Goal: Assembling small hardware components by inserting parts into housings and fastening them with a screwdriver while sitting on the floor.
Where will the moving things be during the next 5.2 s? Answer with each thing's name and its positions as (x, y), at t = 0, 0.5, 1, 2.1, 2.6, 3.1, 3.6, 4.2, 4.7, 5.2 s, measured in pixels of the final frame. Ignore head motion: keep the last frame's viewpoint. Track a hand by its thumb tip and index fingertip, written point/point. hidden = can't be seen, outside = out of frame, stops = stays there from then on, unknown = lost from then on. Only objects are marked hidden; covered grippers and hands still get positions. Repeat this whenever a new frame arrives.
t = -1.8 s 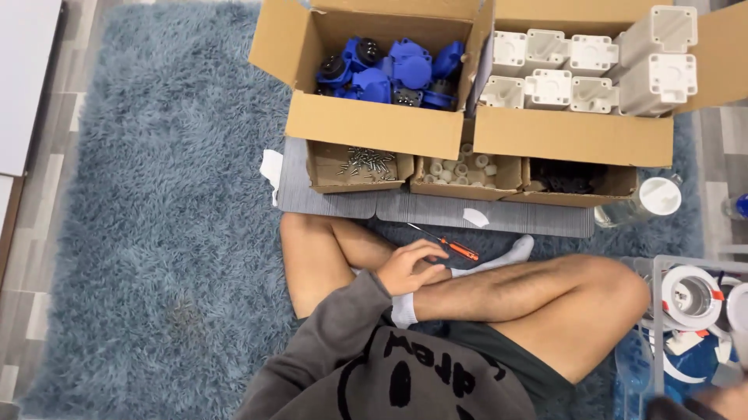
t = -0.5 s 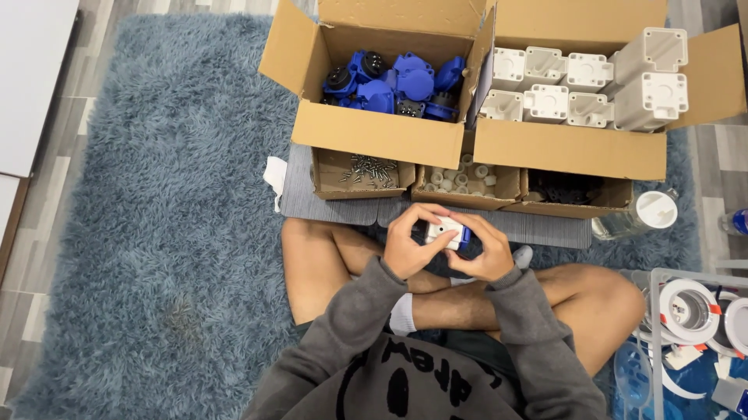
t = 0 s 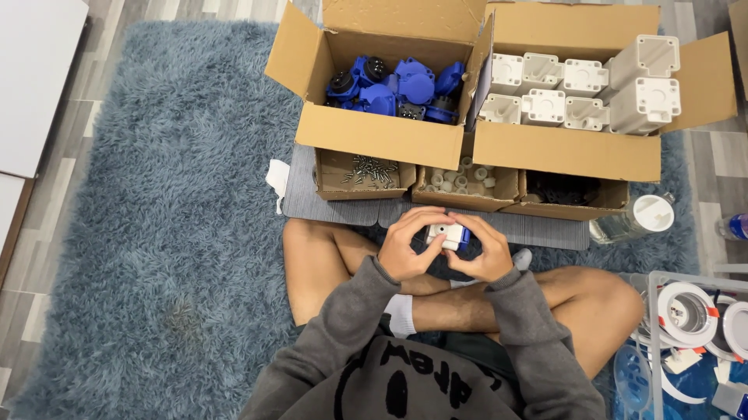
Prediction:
left hand: (442, 234)/(450, 221) (452, 238)/(454, 222) (449, 233)/(444, 225) (442, 231)/(450, 221) (450, 230)/(444, 222) (460, 233)/(446, 220) (452, 232)/(456, 223) (430, 223)/(444, 222) (423, 219)/(439, 217) (418, 211)/(428, 205)

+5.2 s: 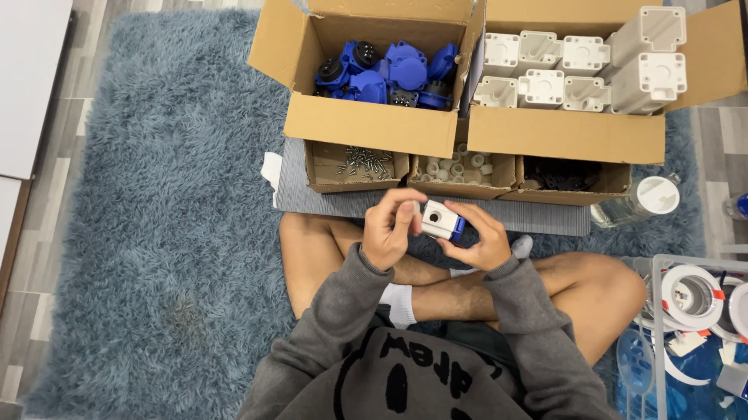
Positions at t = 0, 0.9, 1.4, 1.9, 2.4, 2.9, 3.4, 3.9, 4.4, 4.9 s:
orange-handled screwdriver: hidden hidden (441, 243) (452, 250) (469, 281) (524, 272) (552, 256) (544, 257) stops
left hand: (411, 202)/(422, 195) (474, 212)/(474, 198) (448, 262)/(444, 251) (447, 260)/(453, 247) (462, 284)/(470, 270) (436, 244)/(446, 227) (445, 234)/(449, 207) (444, 230)/(449, 202) (445, 228)/(447, 201) (441, 232)/(446, 202)
right hand: (439, 239)/(447, 205) (436, 240)/(449, 206) (434, 236)/(445, 200) (466, 248)/(491, 211) (478, 292)/(478, 264) (542, 289)/(543, 274) (593, 263)/(592, 255) (579, 261)/(579, 254) (580, 257)/(577, 250) (557, 263)/(561, 253)

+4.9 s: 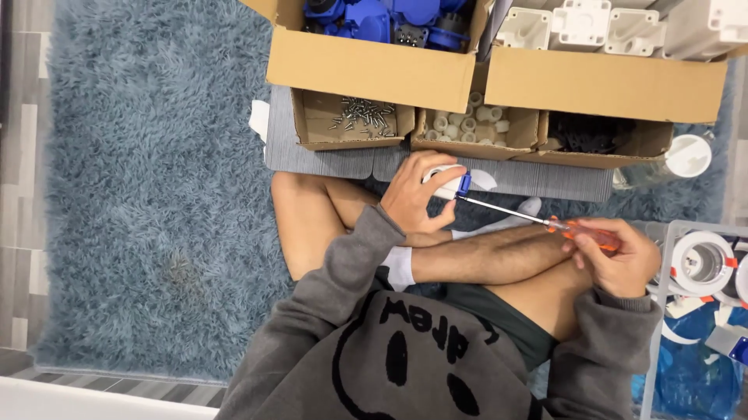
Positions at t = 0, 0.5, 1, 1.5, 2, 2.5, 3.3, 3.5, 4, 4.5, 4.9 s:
right hand: (577, 237)/(583, 227) (583, 227)/(572, 227) (588, 228)/(576, 220) (589, 225)/(579, 219) (585, 226)/(578, 217) (587, 228)/(579, 216) (575, 232)/(582, 221) (578, 230)/(578, 214) (581, 229)/(578, 215) (579, 229)/(574, 214) (577, 237)/(584, 224)

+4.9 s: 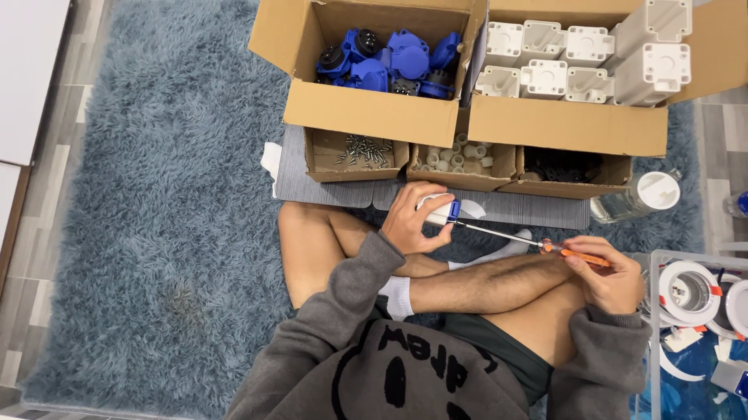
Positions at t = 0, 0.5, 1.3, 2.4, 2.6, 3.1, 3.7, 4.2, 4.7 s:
orange-handled screwdriver: (549, 246) (562, 250) (567, 246) (564, 243) (558, 245) (553, 243) (547, 245) (544, 249) (542, 252)
left hand: (447, 223)/(451, 196) (455, 226)/(470, 216) (401, 184)/(395, 183) (441, 229)/(454, 207) (442, 224)/(451, 211) (457, 229)/(458, 202) (451, 224)/(457, 207) stops
right hand: (568, 262)/(572, 250) (584, 265)/(589, 253) (593, 264)/(595, 249) (605, 253)/(603, 245) (597, 251)/(597, 244) (592, 248)/(592, 242) (573, 255)/(579, 248) (578, 247)/(568, 248) (574, 245)/(562, 252)

